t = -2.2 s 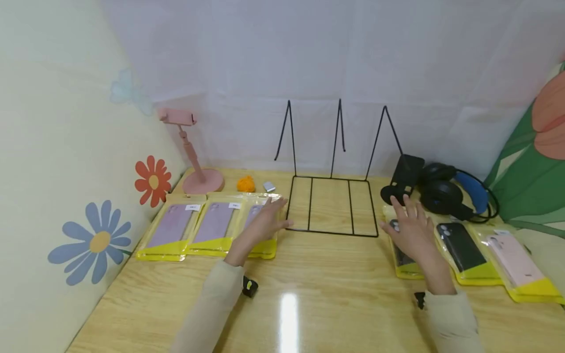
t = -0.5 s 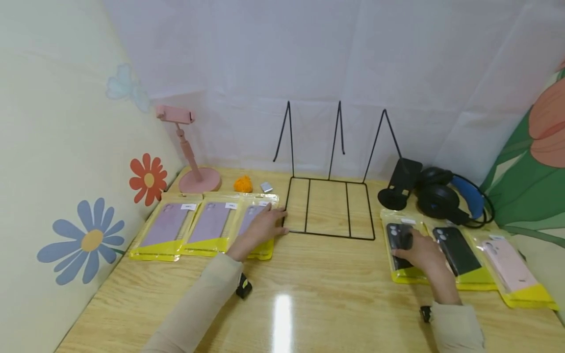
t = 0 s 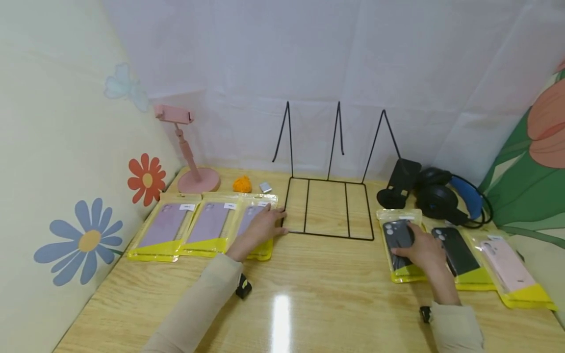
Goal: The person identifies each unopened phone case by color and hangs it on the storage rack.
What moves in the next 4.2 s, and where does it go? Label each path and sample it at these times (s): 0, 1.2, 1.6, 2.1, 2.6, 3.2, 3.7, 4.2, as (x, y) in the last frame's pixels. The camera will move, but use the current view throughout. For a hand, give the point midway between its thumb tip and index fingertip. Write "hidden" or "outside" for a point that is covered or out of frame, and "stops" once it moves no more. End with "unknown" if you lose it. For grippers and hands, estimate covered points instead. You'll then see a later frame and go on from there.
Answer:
black phone case in yellow pouch: (404, 245) (370, 217) (358, 206) (348, 200) (345, 200) (341, 174) (340, 152) (340, 146)
right hand: (383, 236) (358, 213) (348, 207) (337, 199) (335, 201) (330, 174) (328, 153) (327, 149)

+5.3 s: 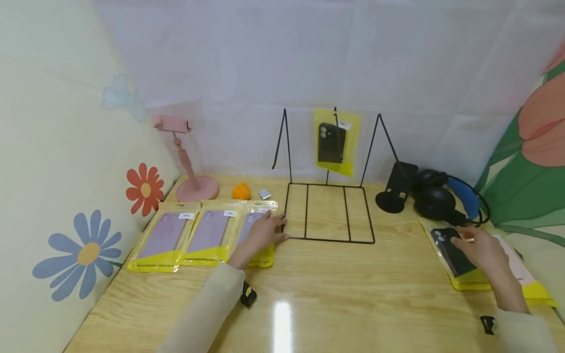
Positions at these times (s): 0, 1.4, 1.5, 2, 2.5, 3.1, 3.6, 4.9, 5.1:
black phone case in yellow pouch: (457, 254) (452, 260) (453, 259) (438, 255) (387, 247) (349, 217) (342, 205) (336, 165) (336, 162)
right hand: (433, 233) (429, 246) (428, 245) (418, 246) (375, 244) (341, 221) (332, 207) (323, 168) (323, 164)

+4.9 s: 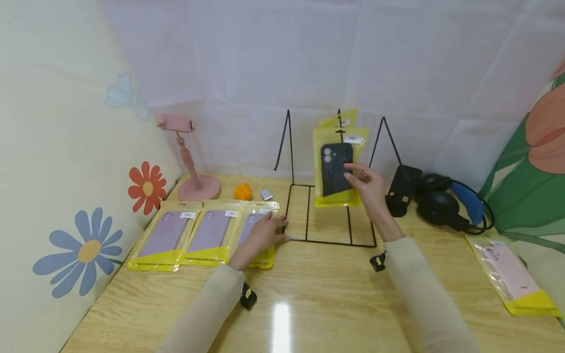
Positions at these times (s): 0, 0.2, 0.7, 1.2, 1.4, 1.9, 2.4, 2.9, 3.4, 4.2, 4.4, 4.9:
pink phone case in yellow pouch: (512, 274) (512, 274) (512, 274) (512, 274) (512, 274) (511, 273) (509, 272) (508, 276) (495, 273) (445, 235) (433, 234) (414, 226)
right hand: (326, 170) (325, 166) (332, 171) (366, 211) (395, 225) (482, 250) (486, 266) (488, 269) (481, 253) (438, 232) (428, 233) (410, 225)

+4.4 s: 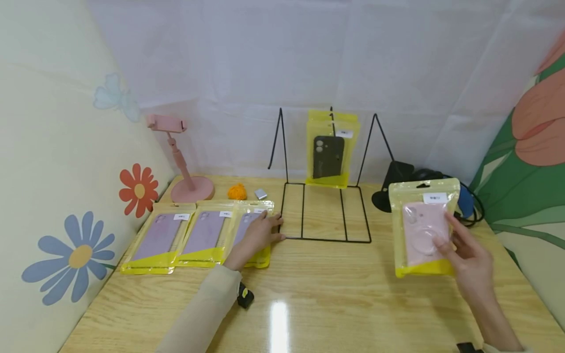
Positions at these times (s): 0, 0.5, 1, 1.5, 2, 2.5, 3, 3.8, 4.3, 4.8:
pink phone case in yellow pouch: (426, 227) (407, 220) (398, 211) (385, 184) (377, 164) (373, 160) stops
right hand: (420, 227) (403, 219) (393, 207) (380, 180) (369, 159) (379, 165) (355, 219) (344, 228) stops

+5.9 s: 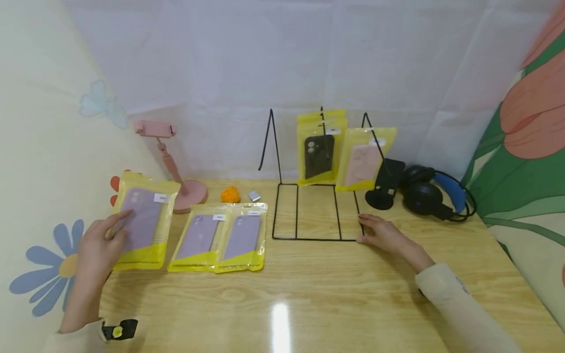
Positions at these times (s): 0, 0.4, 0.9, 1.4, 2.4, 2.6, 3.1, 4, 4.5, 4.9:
purple phone case in yellow pouch: (141, 222) (208, 214) (250, 212) (262, 209) (262, 206) (262, 197) (269, 171) (272, 152) stops
left hand: (117, 220) (181, 217) (224, 218) (235, 214) (235, 207) (236, 198) (242, 174) (234, 169) (207, 227) (194, 230)

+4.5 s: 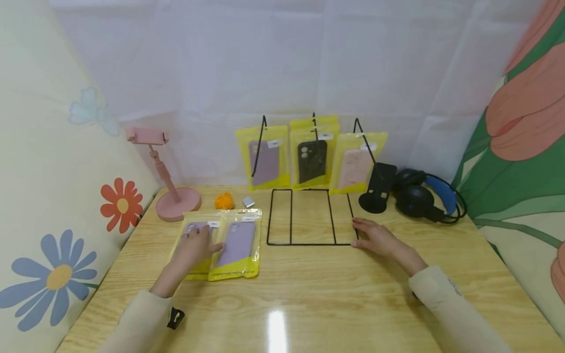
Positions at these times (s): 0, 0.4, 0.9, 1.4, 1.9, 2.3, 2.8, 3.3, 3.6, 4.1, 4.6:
purple phone case in yellow pouch: (194, 245) (197, 246) (190, 246) (178, 223) (221, 224) (240, 222) (251, 218) (253, 215) (253, 221) (257, 220) (255, 216)
left hand: (201, 233) (188, 237) (173, 237) (159, 215) (197, 225) (217, 221) (226, 215) (227, 213) (225, 220) (228, 216) (227, 212)

